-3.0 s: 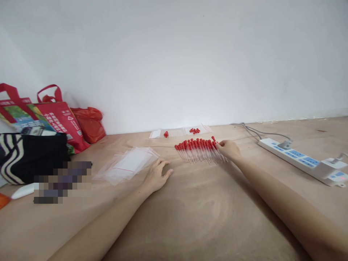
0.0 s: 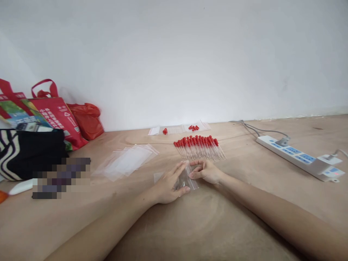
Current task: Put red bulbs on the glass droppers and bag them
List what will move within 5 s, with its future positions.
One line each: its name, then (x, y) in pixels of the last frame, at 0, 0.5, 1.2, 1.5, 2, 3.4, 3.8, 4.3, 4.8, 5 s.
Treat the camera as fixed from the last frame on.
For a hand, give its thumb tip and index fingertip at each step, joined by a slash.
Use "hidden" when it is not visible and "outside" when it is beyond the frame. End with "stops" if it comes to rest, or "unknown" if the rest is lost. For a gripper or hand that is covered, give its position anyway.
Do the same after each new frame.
clear zip bag: (177, 179) (178, 181) (179, 180) (178, 181) (181, 182) (182, 180) (182, 180) (183, 178) stops
glass dropper with red bulb: hidden hidden hidden hidden hidden (212, 142) (207, 162) (188, 177) (187, 179) (185, 182)
left hand: (188, 187)/(188, 163) (186, 177)/(189, 177) (182, 179)/(184, 170) (183, 192)/(184, 171) (176, 191)/(180, 172) (175, 186)/(179, 173) (175, 185)/(178, 171) (177, 183)/(180, 170) (173, 191)/(177, 176) (174, 192)/(178, 177)
right hand: (188, 178)/(190, 165) (187, 184)/(188, 168) (192, 177)/(195, 186) (197, 206)/(185, 188) (199, 204)/(187, 195) (213, 131)/(215, 132) (212, 151)/(217, 154) (195, 171)/(198, 168) (196, 175)/(199, 175) (198, 173)/(198, 179)

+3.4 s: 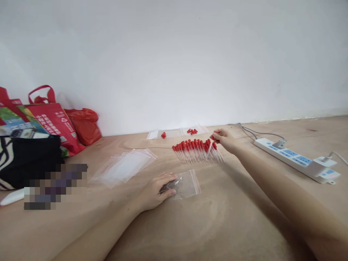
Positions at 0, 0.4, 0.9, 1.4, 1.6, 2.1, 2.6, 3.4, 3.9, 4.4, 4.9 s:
glass dropper with red bulb: (210, 146) (206, 167) (188, 182) (186, 185) stops
glass dropper with red bulb: hidden hidden hidden hidden hidden (210, 149) (211, 153) (192, 175) (184, 183) stops
glass dropper with red bulb: hidden hidden hidden hidden hidden hidden hidden hidden hidden (211, 149) (209, 160)
left hand: (175, 192)/(179, 179) (174, 191)/(177, 176) (177, 189)/(180, 175) (172, 197)/(177, 182) (173, 198)/(177, 182) (171, 198)/(174, 190) (171, 198)/(175, 188) (172, 196)/(176, 179) (172, 196)/(177, 183) stops
right hand: (211, 135)/(213, 136) (211, 155)/(215, 158) (195, 176)/(197, 172) (196, 180)/(198, 180) (197, 178)/(197, 184) (207, 147)/(209, 145) (210, 146)/(212, 139) (196, 175)/(197, 173) (209, 151)/(209, 150) (208, 146)/(213, 141) (209, 157)/(213, 150)

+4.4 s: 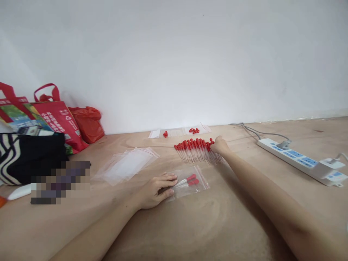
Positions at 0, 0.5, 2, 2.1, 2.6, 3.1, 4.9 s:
glass dropper with red bulb: (213, 148) (212, 160) (185, 180) stops
glass dropper with red bulb: hidden hidden (208, 150) (208, 151) (214, 157) (205, 162) (184, 178)
right hand: (210, 145)/(216, 141) (211, 156)/(216, 149) (205, 151)/(206, 143) (203, 150)/(206, 142) (213, 154)/(218, 144) (207, 157)/(212, 156) unknown

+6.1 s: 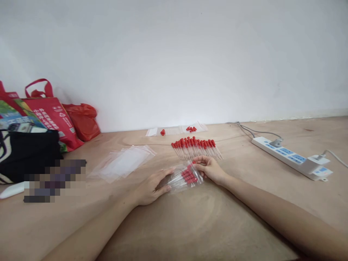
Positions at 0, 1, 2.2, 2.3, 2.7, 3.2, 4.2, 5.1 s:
clear zip bag: (184, 178) (183, 176) (172, 173) (171, 171) (163, 155) stops
clear zip bag: hidden hidden hidden hidden (129, 158) (132, 157) (172, 178) (179, 177)
left hand: (169, 187)/(175, 171) (170, 187)/(177, 176) (177, 185)/(177, 169) (178, 185)/(178, 169) (161, 162)/(162, 155) (141, 156)/(140, 160) (187, 189)/(189, 175) (172, 182)/(177, 167)
right hand: (192, 165)/(194, 161) (188, 165)/(191, 166) (187, 178)/(187, 182) (189, 174)/(191, 177) (192, 171)/(193, 173) (192, 171)/(193, 173) (192, 174)/(189, 174) (196, 197)/(183, 186)

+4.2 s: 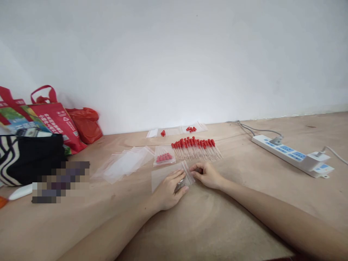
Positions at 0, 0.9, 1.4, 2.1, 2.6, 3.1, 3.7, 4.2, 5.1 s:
clear zip bag: (172, 178) (178, 176) (182, 176) (184, 179) stops
glass dropper with red bulb: hidden hidden hidden (196, 144) (205, 148) (203, 160) (186, 175) (185, 179) (185, 179)
left hand: (187, 189)/(188, 174) (172, 182)/(177, 167) (175, 187)/(179, 171) (176, 188)/(179, 173) (176, 187)/(179, 173) (176, 187)/(179, 172) (176, 186)/(179, 170) (175, 185)/(182, 177) (174, 186)/(177, 181)
right hand: (192, 174)/(189, 174) (195, 196)/(183, 185) (202, 171)/(199, 174) (194, 137)/(195, 139) (208, 132)/(207, 133) (210, 146)/(211, 151) (196, 169)/(197, 168) (197, 159)/(196, 159) (196, 137)/(198, 140)

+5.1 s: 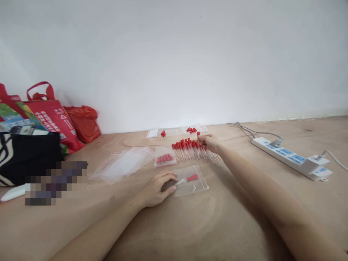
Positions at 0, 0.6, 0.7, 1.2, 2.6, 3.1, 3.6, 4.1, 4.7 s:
glass dropper with red bulb: (198, 143) (207, 159) (204, 161) (188, 177) (186, 179) stops
glass dropper with red bulb: hidden hidden hidden hidden (195, 147) (210, 160) (196, 168) (187, 173) (185, 175)
left hand: (175, 187)/(178, 183) (175, 189)/(180, 178) (175, 191)/(179, 176) (175, 190)/(179, 174) (176, 191)/(182, 180) (176, 191)/(182, 179) (176, 191)/(181, 172) (176, 190)/(180, 172) (175, 190)/(183, 179)
right hand: (197, 138)/(199, 142) (210, 153)/(213, 150) (207, 156)/(210, 153) (197, 175)/(196, 175) (194, 145)/(194, 140) (209, 157)/(214, 149) (202, 164)/(203, 164) (196, 170)/(195, 167) (201, 149)/(202, 150)

